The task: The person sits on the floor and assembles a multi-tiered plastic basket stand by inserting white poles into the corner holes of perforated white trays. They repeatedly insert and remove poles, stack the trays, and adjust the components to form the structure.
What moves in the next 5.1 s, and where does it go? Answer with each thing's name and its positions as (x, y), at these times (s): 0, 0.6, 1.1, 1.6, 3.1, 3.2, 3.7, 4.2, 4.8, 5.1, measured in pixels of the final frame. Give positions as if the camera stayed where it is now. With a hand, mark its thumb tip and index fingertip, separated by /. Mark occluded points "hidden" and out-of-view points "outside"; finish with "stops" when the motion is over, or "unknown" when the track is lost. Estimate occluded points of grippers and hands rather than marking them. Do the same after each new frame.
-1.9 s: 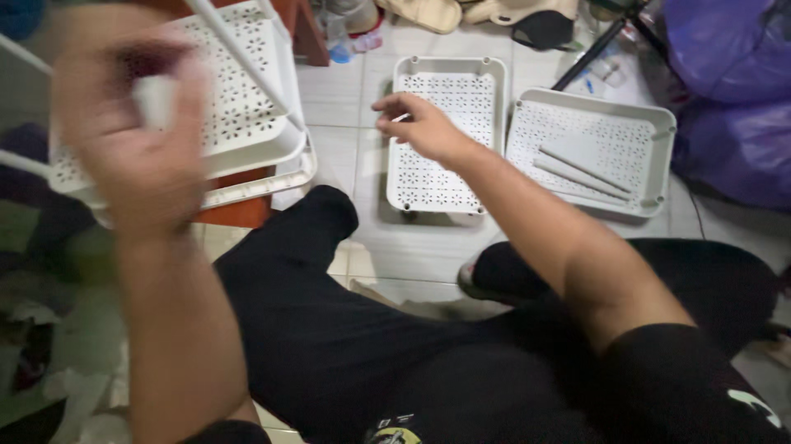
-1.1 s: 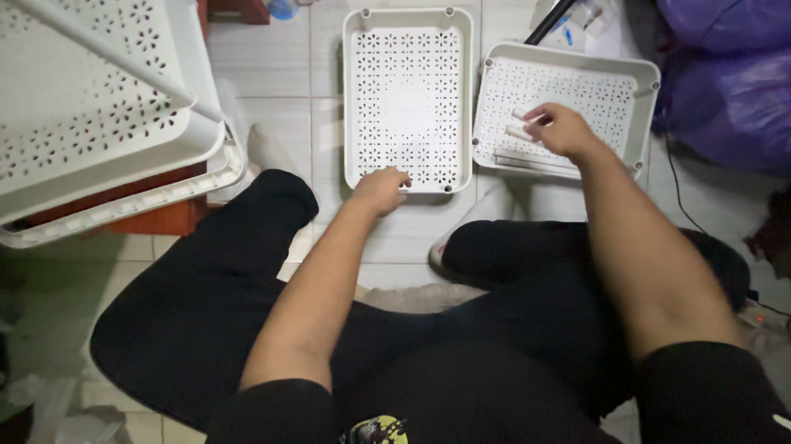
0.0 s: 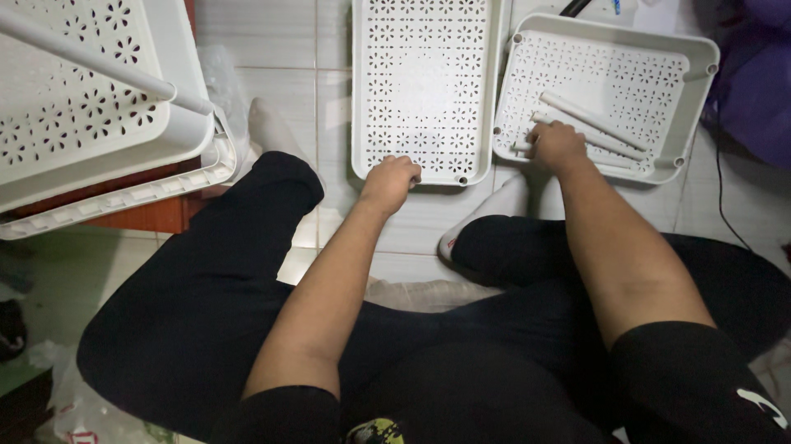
white plastic pole: (578, 157) (521, 102) (490, 132) (458, 123) outside outside outside outside outside outside
left hand: (411, 182)/(414, 183) (456, 170)/(446, 145) (478, 182)/(481, 174) (437, 140)/(451, 126) (375, 148)/(361, 106) (375, 148)/(360, 106) (374, 150)/(361, 108) (374, 149)/(361, 107) (374, 147)/(360, 106) (366, 142)/(350, 99)
right hand: (530, 158)/(533, 144) (510, 79)/(525, 59) (496, 85)/(516, 53) (515, 110)/(508, 68) outside outside outside outside outside outside

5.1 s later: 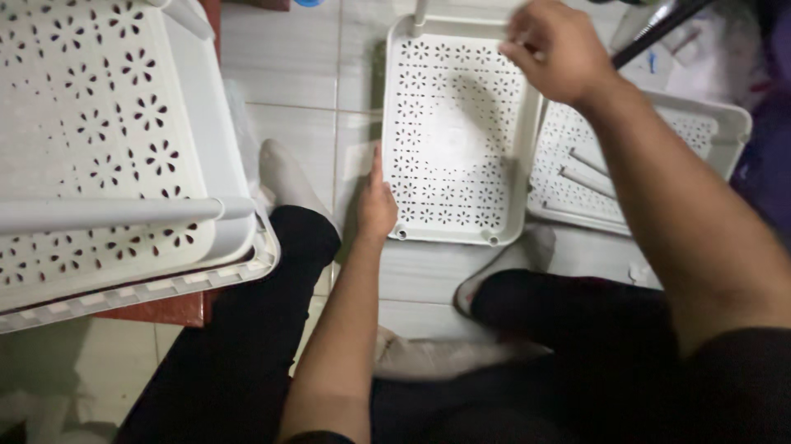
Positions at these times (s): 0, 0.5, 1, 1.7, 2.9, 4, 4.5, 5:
white perforated tray: (457, 131) (461, 138) (464, 145) stops
white plastic pole: (591, 163) (605, 166) (614, 159) (580, 27) (563, 25) (560, 31) (541, 23) (543, 24)
right hand: (504, 50)/(513, 34) (605, 171)/(608, 157) (603, 158)/(609, 149) (603, 26)/(606, 14) (573, 29)/(577, 20) (535, 46)/(545, 32) (535, 31)/(543, 27) (537, 28)/(545, 26)

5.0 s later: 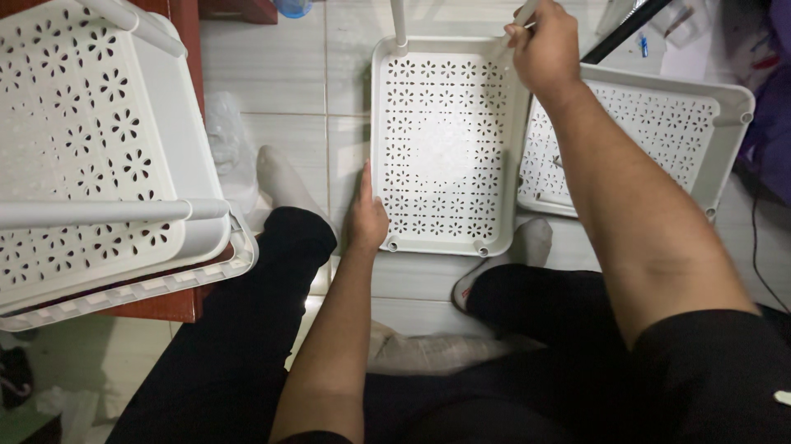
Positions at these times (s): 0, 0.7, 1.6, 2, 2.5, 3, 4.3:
white perforated tray: (446, 148) (441, 117) (442, 137) (442, 137) (441, 120) (447, 115) (443, 112)
white plastic pole: (522, 19) (499, 9) hidden hidden hidden hidden hidden
white plastic pole: (557, 162) (589, 191) (501, 223) (464, 197) (423, 202) (400, 221) (389, 228)
left hand: (378, 201)/(365, 160) (383, 172)/(365, 149) (420, 182)/(418, 143) (424, 193)/(425, 175) (378, 194)/(359, 169) (380, 190)/(376, 178) (379, 193)/(383, 182)
right hand: (512, 23)/(519, 21) (564, 185)/(571, 175) (490, 136)/(478, 135) (440, 188)/(425, 186) (406, 218)/(403, 207) (395, 228)/(387, 220) (408, 228)/(396, 201)

